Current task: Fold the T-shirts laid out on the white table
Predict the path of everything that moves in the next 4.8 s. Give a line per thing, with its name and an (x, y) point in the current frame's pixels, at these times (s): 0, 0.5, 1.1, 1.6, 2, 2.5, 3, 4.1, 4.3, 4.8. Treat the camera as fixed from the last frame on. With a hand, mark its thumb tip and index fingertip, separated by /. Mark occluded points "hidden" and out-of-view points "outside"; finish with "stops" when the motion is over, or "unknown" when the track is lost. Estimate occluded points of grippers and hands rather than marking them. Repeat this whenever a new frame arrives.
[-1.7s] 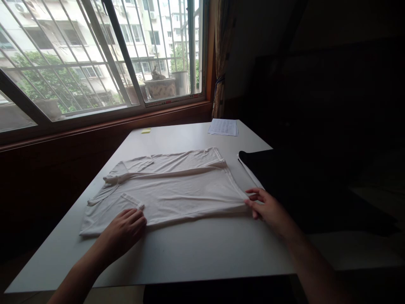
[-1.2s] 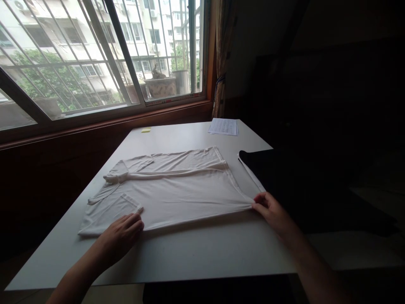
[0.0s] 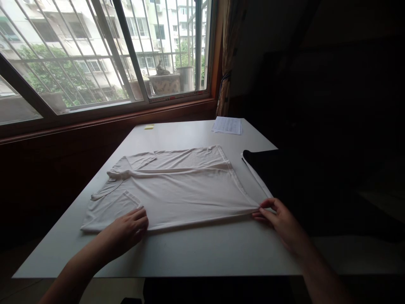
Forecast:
white T-shirt: (173, 191) (173, 191) (172, 195) (171, 194) (173, 195) (173, 197) (176, 198) stops
left hand: (142, 229)/(143, 234) (138, 234)/(140, 240) (133, 244)/(144, 247) (166, 233)/(169, 233) (171, 239)/(172, 246) (169, 248)/(169, 257) (170, 208)/(176, 196) (173, 157)/(167, 152) stops
right hand: (257, 207)/(263, 206) (261, 214)/(258, 206) (265, 224)/(258, 214) (237, 220)/(235, 223) (225, 232)/(223, 237) (243, 248)/(237, 254) (240, 217)/(229, 213) (193, 157)/(199, 150) (203, 156)/(210, 149) (217, 153)/(224, 147)

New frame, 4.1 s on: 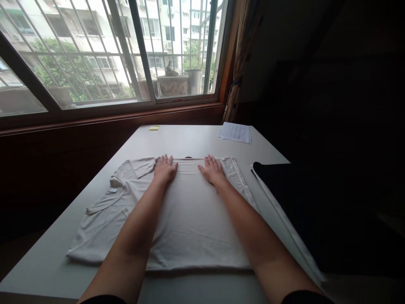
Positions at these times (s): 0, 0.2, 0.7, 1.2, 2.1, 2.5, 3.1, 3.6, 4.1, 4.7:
right hand: (199, 165)/(205, 157) (209, 164)/(216, 157) (225, 161)/(232, 156) (226, 161)/(233, 156) unknown

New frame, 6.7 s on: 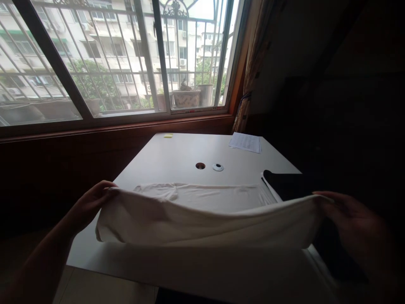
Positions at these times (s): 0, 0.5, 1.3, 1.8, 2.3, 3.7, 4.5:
white T-shirt: (204, 218) (200, 213) (197, 216) (196, 215) (195, 212) (189, 209) (187, 208)
left hand: (117, 193)/(117, 192) (145, 183)/(144, 183) (146, 183)/(143, 186) (144, 183)/(140, 186) (147, 179)/(148, 179) (178, 181)/(177, 182) (203, 193)/(202, 181)

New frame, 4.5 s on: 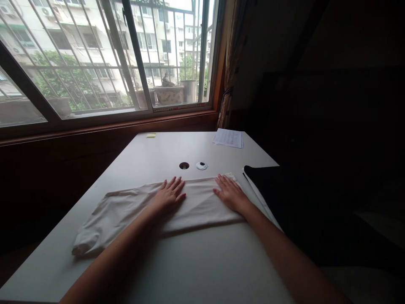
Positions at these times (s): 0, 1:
left hand: (186, 195)/(185, 182) (172, 191)/(172, 180)
right hand: (213, 190)/(215, 179) (227, 185)/(230, 176)

